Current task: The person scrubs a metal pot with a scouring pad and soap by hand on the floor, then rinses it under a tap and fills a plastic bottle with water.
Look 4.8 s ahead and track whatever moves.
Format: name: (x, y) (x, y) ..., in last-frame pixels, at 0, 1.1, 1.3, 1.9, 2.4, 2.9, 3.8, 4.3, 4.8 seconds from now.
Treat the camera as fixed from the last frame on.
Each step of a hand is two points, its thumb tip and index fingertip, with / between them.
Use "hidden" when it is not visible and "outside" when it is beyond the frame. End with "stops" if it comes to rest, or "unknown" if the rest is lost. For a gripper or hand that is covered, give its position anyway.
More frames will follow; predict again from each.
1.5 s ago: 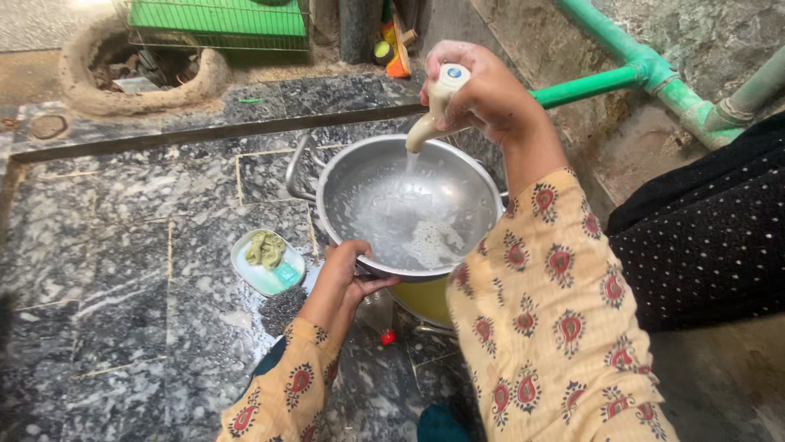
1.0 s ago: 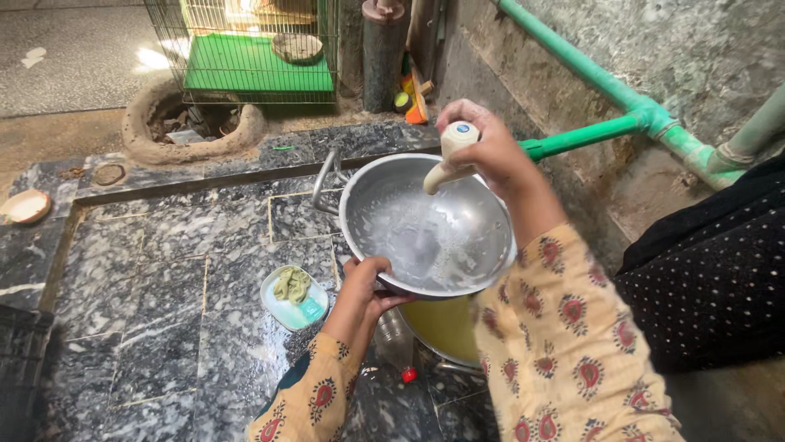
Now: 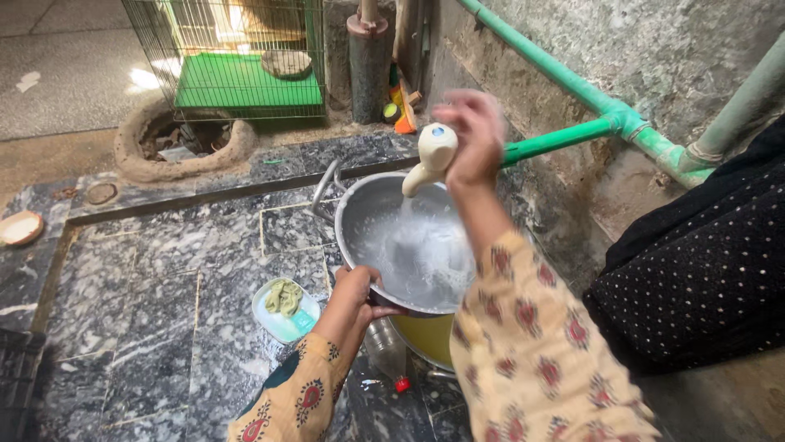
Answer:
two-handled metal wok: (411, 244) (394, 249) (393, 249) (394, 249) (396, 244) (421, 239) (412, 251) (401, 257) (422, 228)
left hand: (378, 275)/(374, 258) (369, 280)/(375, 279) (369, 280)/(377, 279) (365, 282)/(370, 279) (364, 271)/(368, 269) (413, 215)/(391, 191) (437, 219)/(431, 197) (448, 241)/(434, 209) (376, 271)/(372, 250)
right hand: (466, 122)/(466, 127) (391, 165)/(398, 173) (407, 163)/(408, 170) (475, 169)/(463, 180) (391, 263)/(415, 232) (432, 198)/(432, 210) (459, 198)/(447, 210) (447, 203)/(438, 221) (496, 218)/(478, 218)

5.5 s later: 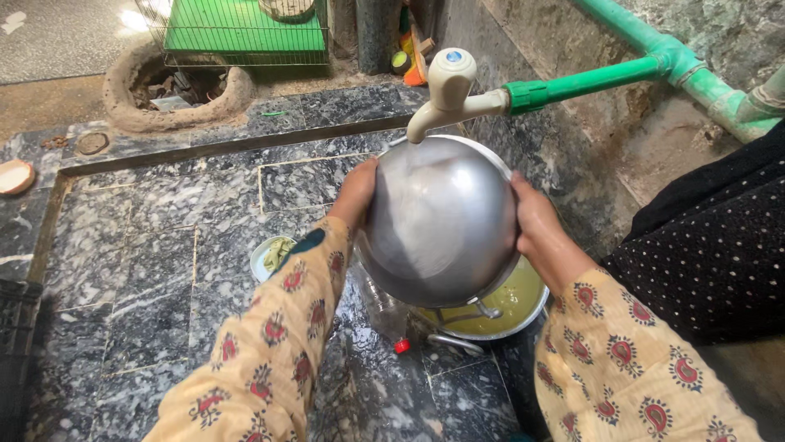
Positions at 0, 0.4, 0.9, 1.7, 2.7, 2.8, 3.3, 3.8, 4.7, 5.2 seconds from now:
two-handled metal wok: (438, 221) (417, 244) (443, 213) (416, 207) (378, 181) (377, 182) (413, 214) (444, 224) (470, 177) (408, 225)
left hand: (368, 160)/(378, 170) (325, 216)/(356, 207) (386, 249)/(361, 211) (360, 243)/(342, 217) (353, 248)/(306, 184) (335, 247)/(294, 192) (362, 266)/(363, 257) (359, 246)/(345, 239) (352, 147)/(359, 176) (287, 186)/(292, 192)
right hand: (516, 175)/(495, 183) (401, 215)/(430, 212) (462, 294)/(472, 285) (444, 263)/(458, 250) (425, 213)/(410, 196) (444, 207)/(429, 192) (458, 205)/(469, 208) (484, 203)/(490, 209) (547, 202)/(544, 204) (484, 184)/(473, 184)

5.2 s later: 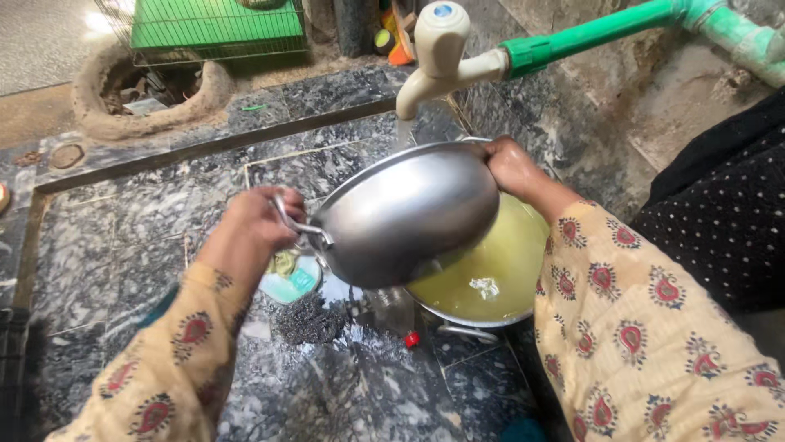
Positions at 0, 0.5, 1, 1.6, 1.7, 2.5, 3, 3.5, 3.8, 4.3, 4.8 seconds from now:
two-handled metal wok: (410, 214) (400, 241) (307, 229) outside outside outside outside outside outside outside outside
left hand: (283, 183)/(288, 188) (298, 186)/(313, 202) (123, 231)/(139, 236) outside unknown
right hand: (487, 164)/(476, 165) (458, 209)/(458, 226) (373, 181)/(365, 188) outside outside outside outside outside outside outside outside

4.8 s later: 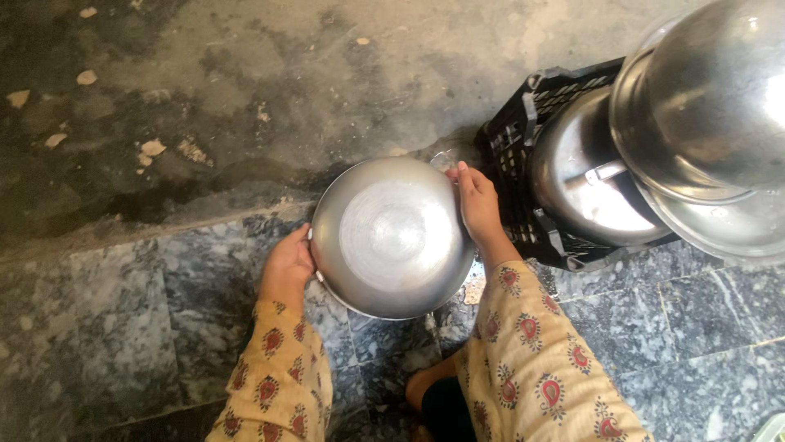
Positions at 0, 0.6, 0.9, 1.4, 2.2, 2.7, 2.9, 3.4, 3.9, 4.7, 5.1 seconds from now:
two-handled metal wok: (391, 238) (404, 228) (443, 234) (443, 234) hidden hidden hidden hidden hidden hidden hidden
left hand: (303, 225)/(316, 225) (363, 198)/(324, 174) (519, 217)/(497, 160) outside outside outside outside outside outside outside outside
right hand: (458, 165)/(447, 177) (440, 184)/(465, 158) (561, 206)/(600, 163) outside outside outside outside outside outside outside outside

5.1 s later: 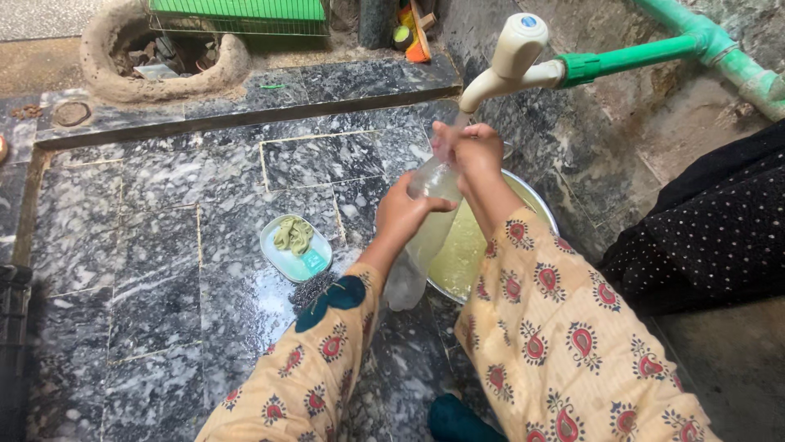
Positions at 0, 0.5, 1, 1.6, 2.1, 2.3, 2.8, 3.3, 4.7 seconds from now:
clear plastic bottle: (424, 223) (418, 229) (411, 209) (397, 195) (393, 207) (378, 218) (380, 226) (381, 255) (330, 296)
red bottle cap: hidden (452, 134) (580, 63) hidden hidden hidden hidden hidden hidden
white plastic tap knob: (520, 41) (520, 41) (520, 41) (487, 62) (487, 69) (486, 53) (488, 44) (507, 48) (507, 48)
left hand: (448, 207)/(422, 179) (459, 199)/(434, 174) (442, 187)/(407, 161) (436, 199)/(410, 148) (441, 192)/(412, 140) (446, 186)/(412, 134) (445, 184)/(415, 128) (447, 182)/(418, 128) (451, 191)/(421, 128)
right hand: (437, 127)/(457, 131) (448, 121)/(455, 121) (545, 61)/(557, 49) (467, 75)/(469, 65) (465, 107)/(481, 70) (450, 60)/(501, 32) (470, 59)/(504, 35) (421, 137)/(445, 126) (430, 124)/(441, 127)

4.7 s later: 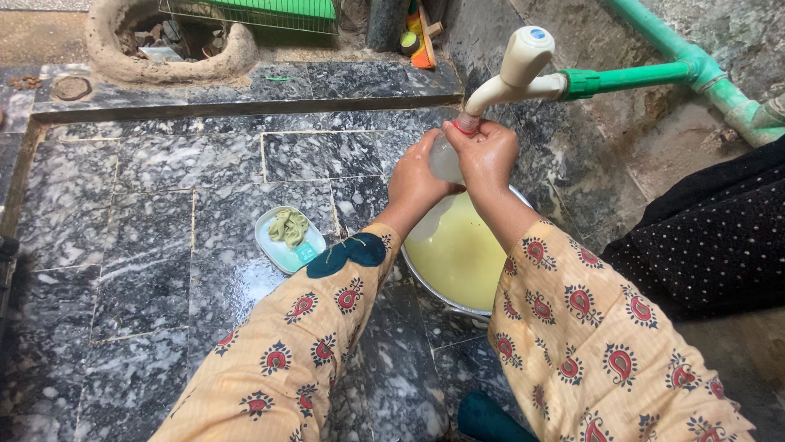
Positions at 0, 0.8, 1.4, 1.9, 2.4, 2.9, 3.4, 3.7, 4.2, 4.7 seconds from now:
clear plastic bottle: (443, 176) (443, 176) (441, 176) (439, 178) (443, 177) (431, 194) (431, 188) stops
white plastic tap knob: (527, 53) (527, 53) (527, 53) (527, 53) (527, 53) (537, 51) (513, 61) (511, 60) (514, 53) (507, 54)
left hand: (463, 192)/(437, 130) (468, 189)/(439, 132) (467, 191)/(436, 135) (466, 191)/(434, 136) (461, 195)/(433, 138) (448, 198)/(427, 145) (449, 195)/(423, 142) stops
right hand: (447, 125)/(456, 129) (448, 128)/(457, 132) (445, 129)/(454, 133) (443, 128)/(455, 132) (448, 124)/(454, 135) (529, 43)/(568, 21) (486, 81)/(512, 44) (487, 58)/(529, 65) (486, 56)/(544, 53) (490, 89)/(507, 39)

